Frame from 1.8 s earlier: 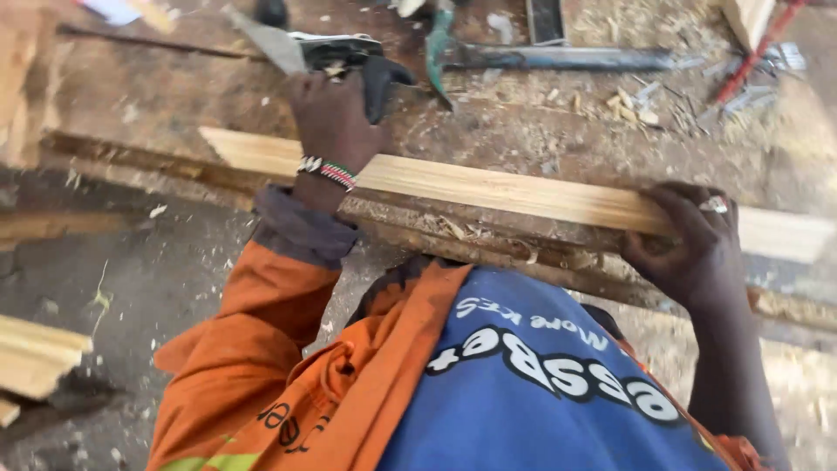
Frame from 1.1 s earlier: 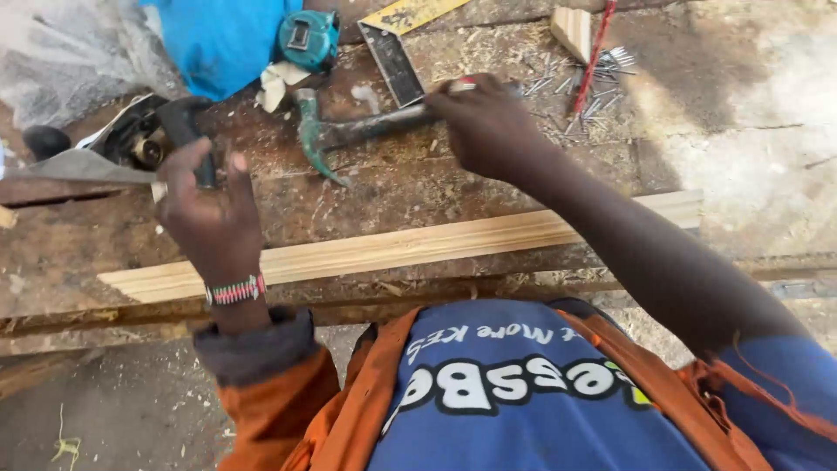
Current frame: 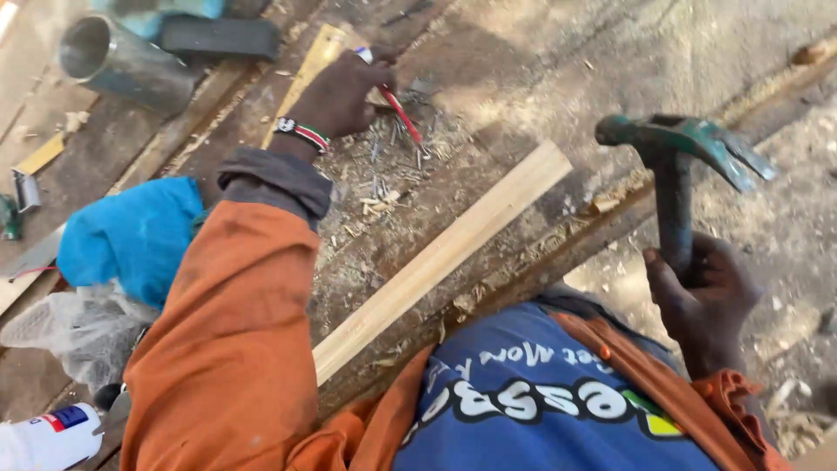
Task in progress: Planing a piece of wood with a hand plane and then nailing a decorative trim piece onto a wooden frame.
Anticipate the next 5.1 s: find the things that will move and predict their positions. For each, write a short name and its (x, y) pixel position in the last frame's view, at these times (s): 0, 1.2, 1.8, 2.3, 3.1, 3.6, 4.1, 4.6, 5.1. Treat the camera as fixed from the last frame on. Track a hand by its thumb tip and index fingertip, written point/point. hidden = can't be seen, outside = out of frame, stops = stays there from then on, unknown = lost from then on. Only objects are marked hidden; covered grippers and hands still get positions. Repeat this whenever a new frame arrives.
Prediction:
long pale wooden trim strip: (360, 327) (360, 327) (360, 327) (360, 327) (387, 310) (375, 300) (378, 287) (362, 283) (362, 283)
green claw hammer: (672, 177) (591, 176) (625, 155) (654, 103) (670, 109) (610, 111) (621, 107) (621, 124) (646, 112)
red pencil: (400, 115) (375, 58) (373, 91) (371, 121) stops
left hand: (385, 114)/(389, 97) (378, 79)/(373, 62) (408, 71)/(406, 77) (497, 140)/(501, 139) (538, 150)/(542, 141) (531, 156)/(537, 147) (529, 167)/(533, 146) (473, 158)/(475, 136) (442, 110)/(436, 117)
right hand: (650, 251)/(672, 243) (597, 244)/(613, 225) (612, 231)/(628, 220) (643, 210)/(649, 180) (719, 170)/(691, 135) (699, 183)/(682, 125) (710, 179)/(693, 121) (707, 187)/(687, 137) (705, 191)/(705, 136)

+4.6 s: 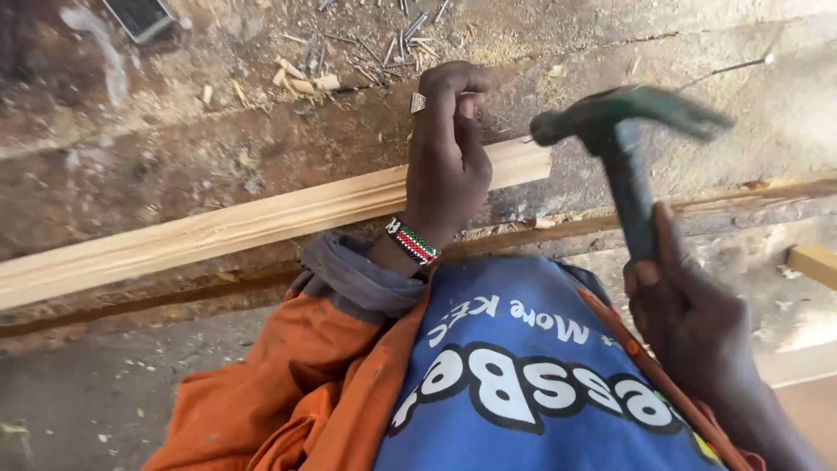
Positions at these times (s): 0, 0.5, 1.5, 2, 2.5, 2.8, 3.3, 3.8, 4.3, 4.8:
long pale wooden trim strip: (242, 226) (242, 226) (240, 259) (240, 248) (231, 238) (238, 225) (220, 235) stops
green claw hammer: (625, 170) (662, 181) (646, 214) (660, 229) (606, 235) (587, 224) (576, 222) (622, 216) (614, 212) (622, 216)
left hand: (462, 107)/(483, 81) (447, 2)/(436, 7) (520, 182)/(524, 167) (503, 179)/(523, 169) (495, 174)/(519, 169) (500, 180)/(521, 169) (463, 164)/(493, 154) (405, 15)/(399, 17) (384, 9)/(386, 24) (374, 1)/(358, 17)
right hand: (645, 274)/(658, 216) (652, 287)/(681, 232) (641, 318)/(663, 253) (640, 331)/(674, 275) (604, 326)/(632, 285) (591, 311)/(614, 278) (579, 298)/(604, 265) (605, 303)/(633, 262) (602, 300)/(632, 254) (606, 301)/(638, 256)

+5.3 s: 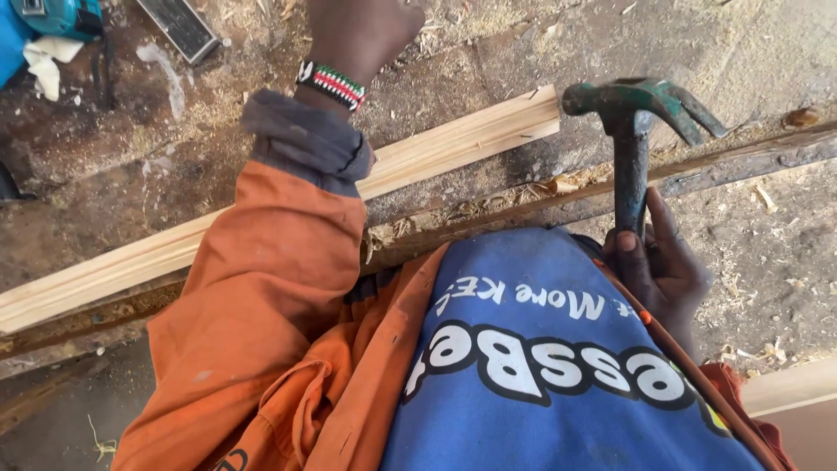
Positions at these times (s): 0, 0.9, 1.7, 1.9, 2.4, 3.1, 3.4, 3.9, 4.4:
long pale wooden trim strip: (268, 212) (268, 212) (268, 212) (268, 212) (255, 220) (239, 225) (239, 225) (288, 213) (329, 194)
green claw hammer: (630, 150) (612, 123) (528, 126) (528, 134) (509, 143) (494, 140) (523, 135) (572, 120) (594, 121)
small steel nail: hidden (366, 91) (381, 137) (397, 143) (411, 143) (440, 133) (454, 128) stops
left hand: (393, 13)/(379, 28) (362, 80)/(372, 75) (387, 137)/(391, 131) (400, 144)/(401, 136) (400, 150)/(406, 136) (331, 144)/(327, 117) (383, 173)/(358, 134) (414, 152)/(403, 129) (327, 60)/(324, 63)
right hand: (627, 238)/(654, 189) (615, 220)/(638, 157) (561, 223)/(568, 153) (563, 225)/(569, 158) (561, 225)/(557, 163) (564, 218)/(548, 163) (562, 225)/(570, 164) (595, 222)/(612, 156) (610, 229)/(631, 164)

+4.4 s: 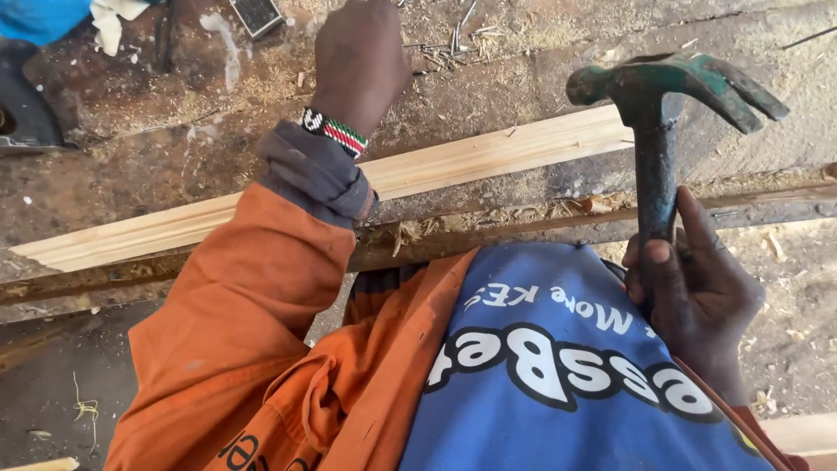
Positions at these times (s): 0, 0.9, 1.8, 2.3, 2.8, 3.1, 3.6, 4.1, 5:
long pale wooden trim strip: (366, 181) (335, 189) (318, 201) (320, 203) (320, 203) (322, 190) (406, 164) (406, 164) (386, 178)
green claw hammer: (655, 144) (637, 150) (567, 187) (593, 193) (599, 192) (610, 189) (660, 163) (681, 156) (654, 161)
left hand: (386, 48)/(384, 51) (468, 169)/(474, 159) (464, 173)/(473, 171) (426, 168)/(464, 154) (420, 171)/(444, 147) (442, 201)/(415, 145) (459, 63)/(446, 82) unknown
right hand: (655, 252)/(686, 191) (647, 253)/(671, 188) (599, 276)/(613, 228) (617, 289)/(631, 246) (604, 262)/(622, 230) (614, 275)/(640, 230) (647, 263)/(666, 210) (664, 251)/(693, 213) (647, 236)/(672, 197)

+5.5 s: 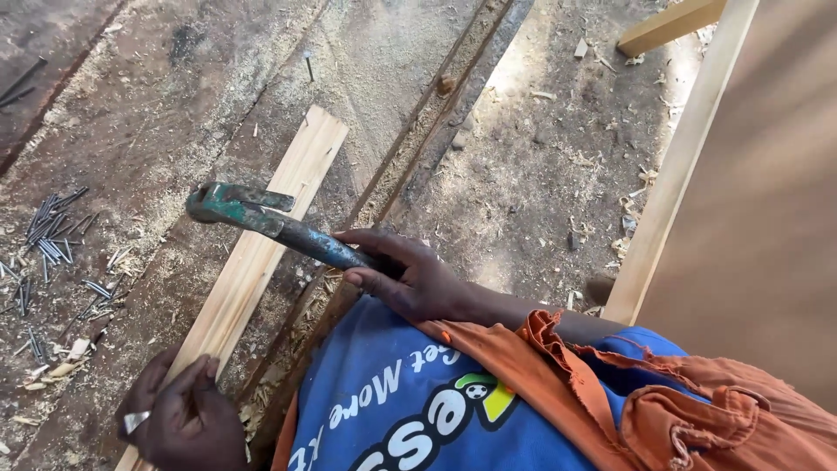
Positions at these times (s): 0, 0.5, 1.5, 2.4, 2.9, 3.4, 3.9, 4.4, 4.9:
long pale wooden trim strip: (177, 386) (213, 302) (168, 382) (187, 356) (202, 334) (202, 334) (202, 334) (202, 334) (216, 313)
green claw hammer: (288, 233) (228, 173) (321, 227) (240, 254) (261, 236) (276, 226) (309, 176) (293, 197) (276, 255)
small steel nail: (209, 358) (201, 308) (154, 321) (190, 291) (183, 313) stops
small steel nail: hidden hidden hidden hidden hidden hidden hidden (188, 346) (222, 323)
left hand: (205, 363)/(199, 360) (190, 309)/(191, 307) (162, 312)/(171, 298) (196, 302)/(189, 287) (146, 346)/(84, 332) (47, 271)/(65, 275) (48, 241)/(41, 258) (182, 352)/(186, 339) (218, 334)/(214, 320)
right hand: (353, 281)/(338, 237) (348, 270)/(319, 199) (380, 310)/(363, 260) (350, 297)/(311, 252) (369, 273)/(343, 241) (367, 275)/(341, 227) (386, 245)/(367, 193) (374, 268)/(353, 208) (371, 308)/(341, 255)

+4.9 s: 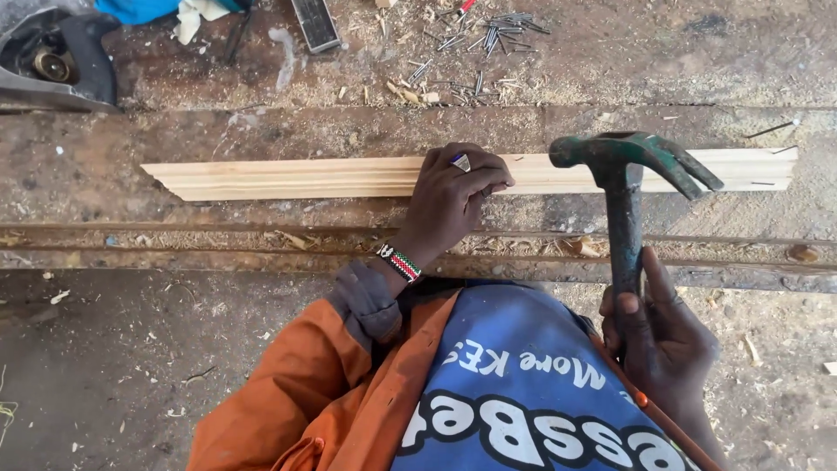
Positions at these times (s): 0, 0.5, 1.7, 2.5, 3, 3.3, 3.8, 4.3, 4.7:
green claw hammer: (623, 199) (576, 219) (612, 241) (690, 228) (649, 193) (640, 179) (518, 195) (465, 136) (449, 148)
small steel nail: hidden hidden hidden hidden (472, 181) (444, 183) (383, 151) (386, 146) (394, 152)
left hand: (488, 187)/(507, 178) (487, 192)/(508, 181) (478, 120)/(477, 110) (498, 18)/(504, 2) (480, 188)/(464, 170) (433, 181)/(442, 173) (378, 146)/(383, 143) (382, 150)/(382, 143) (378, 156)/(386, 147)
right hand: (627, 301)/(651, 251) (594, 309)/(610, 270) (610, 323)/(631, 289) (688, 314)/(710, 278) (691, 277)/(705, 229) (655, 264)/(675, 213) (506, 275)/(535, 233) (484, 229)/(501, 176) (482, 237)/(491, 182)

